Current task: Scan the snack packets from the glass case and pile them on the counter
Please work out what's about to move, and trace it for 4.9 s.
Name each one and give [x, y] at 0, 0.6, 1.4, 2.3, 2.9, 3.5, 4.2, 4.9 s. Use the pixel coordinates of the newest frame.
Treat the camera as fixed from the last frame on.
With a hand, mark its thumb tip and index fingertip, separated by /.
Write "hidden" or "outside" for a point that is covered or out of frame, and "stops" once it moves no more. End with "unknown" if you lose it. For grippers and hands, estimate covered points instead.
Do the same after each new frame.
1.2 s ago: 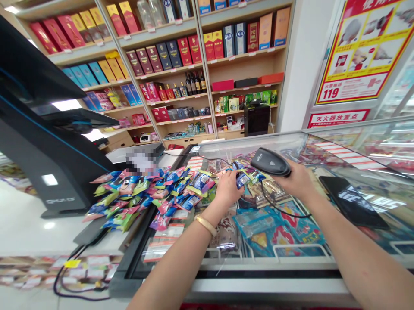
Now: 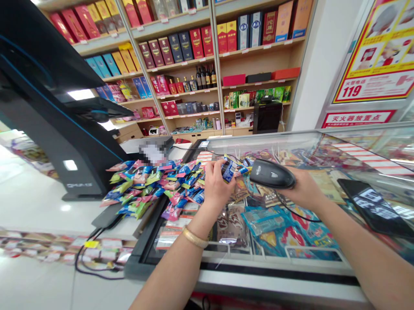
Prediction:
black handheld barcode scanner: [272, 174] [281, 166] [281, 163] [278, 170] [267, 180] [271, 179] [283, 167] [288, 158]
blue and yellow snack packet: [228, 171] [208, 169] [206, 169] [206, 169] [206, 169] [206, 169] hidden hidden
blue and pink snack packet: hidden [236, 171] [241, 166] [233, 171] [233, 170] [234, 169] [202, 162] [195, 164]
left hand: [230, 174]/[226, 162] [210, 172]/[205, 164] [241, 177]/[239, 164] [240, 173]/[237, 175] [237, 181]/[231, 161] [238, 177]/[233, 161] [200, 167]/[198, 158] [251, 167]/[243, 156]
right hand: [273, 185]/[268, 176] [279, 178]/[278, 167] [282, 173]/[281, 167] [278, 180]/[276, 171] [269, 189]/[267, 184] [270, 188]/[268, 182] [280, 178]/[279, 170] [289, 169]/[291, 165]

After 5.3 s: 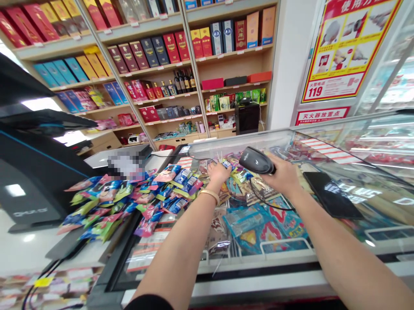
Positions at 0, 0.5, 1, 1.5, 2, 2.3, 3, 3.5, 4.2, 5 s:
black handheld barcode scanner: [256, 161] [255, 162] [253, 168] [247, 176] [243, 183] [243, 183] [250, 174] [260, 160] [259, 160] [238, 186]
blue and yellow snack packet: [225, 164] [218, 167] [211, 180] [203, 179] [205, 180] [206, 180] [195, 184] [193, 185] hidden hidden
blue and yellow snack packet: [243, 177] [243, 177] hidden hidden hidden hidden hidden [244, 175] [221, 172] [206, 178]
left hand: [231, 168]/[223, 165] [221, 168]/[215, 160] [206, 176]/[206, 169] [203, 180]/[198, 164] [208, 185]/[203, 163] [210, 187]/[204, 164] [209, 194]/[218, 186] [238, 182]/[237, 170] [219, 170]/[225, 173] [205, 186]/[200, 169]
right hand: [259, 171]/[258, 163] [258, 172]/[256, 165] [252, 178]/[252, 169] [248, 184]/[246, 179] [244, 190]/[245, 186] [244, 191]/[246, 187] [252, 182]/[250, 176] [261, 170]/[261, 163] [260, 170]/[261, 164] [238, 197]/[237, 190]

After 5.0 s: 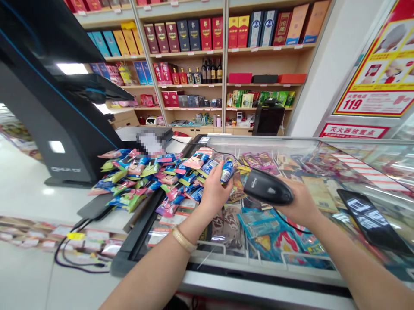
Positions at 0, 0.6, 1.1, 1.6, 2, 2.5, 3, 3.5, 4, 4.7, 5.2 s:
black handheld barcode scanner: [267, 187] [263, 190] [272, 183] [267, 185] [264, 187] [269, 174] [267, 169] [266, 170] [257, 176] [273, 166] [276, 165]
blue and pink snack packet: hidden hidden hidden hidden hidden [189, 158] [189, 154] [215, 153] [214, 160] [231, 168] [258, 200]
left hand: [229, 179]/[226, 160] [230, 181]/[228, 162] [231, 186]/[236, 177] [236, 193]/[241, 184] [230, 191]/[235, 188] [215, 168]/[216, 155] [198, 160]/[195, 152] [225, 155]/[228, 158] [234, 171]/[225, 156] [237, 181]/[242, 165] [257, 213]/[264, 200]
right hand: [266, 197]/[264, 190] [263, 199]/[262, 194] [267, 193]/[268, 185] [269, 193]/[266, 187] [267, 194]/[264, 188] [271, 181]/[270, 176] [270, 178]/[269, 173] [266, 177]/[267, 173] [253, 184]/[254, 181] [269, 176]/[270, 169] [273, 174]/[277, 172]

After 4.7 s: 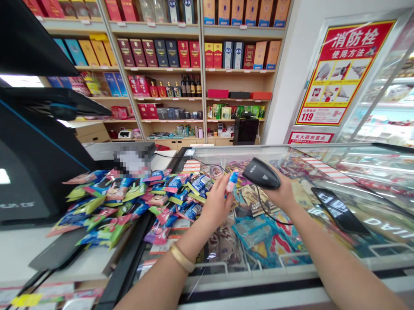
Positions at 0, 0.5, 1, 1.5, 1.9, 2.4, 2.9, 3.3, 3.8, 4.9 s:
black handheld barcode scanner: [261, 174] [263, 172] [262, 172] [261, 173] [264, 172] [249, 186] [248, 187] [258, 176] stops
blue and pink snack packet: [232, 182] [257, 208] [256, 214] stops
blue and yellow snack packet: hidden [214, 197] [217, 193] [221, 189] [221, 179] [218, 179] [221, 182] [233, 189] [251, 211] [248, 213]
blue and yellow snack packet: hidden hidden hidden hidden hidden hidden hidden hidden [214, 207] [228, 204]
left hand: [230, 192]/[233, 176] [252, 221]/[257, 208] [223, 199]/[225, 186] [225, 197]/[230, 187] [219, 177]/[219, 171] [225, 185]/[217, 168] [226, 188]/[218, 169] [233, 199]/[230, 175] [251, 222]/[249, 197] [229, 207]/[232, 192]
right hand: [258, 184]/[258, 177] [261, 181]/[264, 179] [261, 182]/[262, 176] [261, 183]/[262, 179] [261, 181]/[263, 177] [246, 196]/[249, 190] [247, 197]/[249, 192] [256, 185]/[256, 178] [258, 184]/[258, 177] [258, 185]/[258, 180]

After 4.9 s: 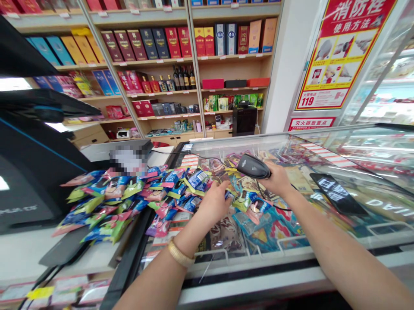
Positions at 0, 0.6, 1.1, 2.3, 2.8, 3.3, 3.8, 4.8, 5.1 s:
black handheld barcode scanner: [253, 167] [252, 170] [247, 174] [260, 164] [262, 161] [249, 173] [249, 172] [260, 162] [261, 161]
blue and yellow snack packet: [226, 195] [214, 173] [216, 171] [233, 191] [233, 191] [233, 191] [233, 191] hidden hidden
blue and yellow snack packet: [197, 180] hidden hidden hidden [209, 166] [209, 169] [210, 169] [242, 185] [239, 185]
blue and yellow snack packet: hidden hidden hidden hidden hidden hidden hidden [199, 182] [206, 176]
left hand: [227, 197]/[229, 183] [215, 175]/[214, 168] [217, 179]/[215, 162] [199, 183]/[195, 166] [209, 174]/[205, 161] [210, 175]/[206, 163] [210, 175]/[206, 164] [237, 196]/[241, 180] [206, 183]/[200, 167]
right hand: [255, 175]/[255, 170] [253, 178]/[252, 173] [246, 184]/[250, 179] [262, 173]/[263, 167] [263, 169]/[264, 165] [248, 181]/[252, 179] [249, 181]/[249, 174] [262, 171]/[261, 163] [262, 169]/[262, 162]

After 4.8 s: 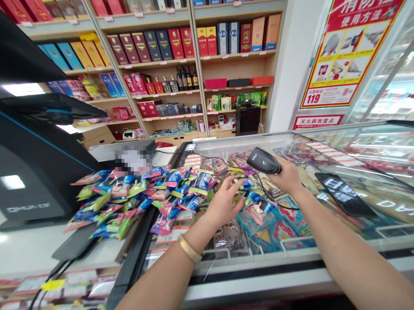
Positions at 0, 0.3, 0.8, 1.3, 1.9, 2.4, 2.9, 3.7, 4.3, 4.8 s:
black handheld barcode scanner: [263, 161] [264, 160] [263, 160] [261, 162] [250, 174] [252, 169] [260, 163] [259, 164] [254, 169] [247, 176]
blue and yellow snack packet: [202, 182] [208, 176] [210, 176] [210, 170] [213, 171] [222, 175] [243, 191] [241, 196] stops
blue and pink snack packet: hidden hidden hidden hidden hidden hidden [206, 180] [211, 178] [210, 167] [217, 165]
left hand: [240, 196]/[244, 180] [208, 182]/[203, 167] [209, 181]/[208, 167] [213, 174]/[209, 162] [217, 177]/[212, 162] [226, 181]/[222, 167] [241, 202]/[241, 179] [213, 181]/[213, 174] [210, 167]/[207, 167] [215, 168]/[212, 160]
right hand: [265, 170]/[264, 162] [265, 169]/[266, 162] [265, 169]/[265, 163] [262, 171]/[263, 166] [253, 182]/[251, 178] [256, 177]/[254, 172] [262, 172]/[261, 166] [262, 173]/[261, 165] [256, 178]/[255, 173] [253, 183]/[250, 178]

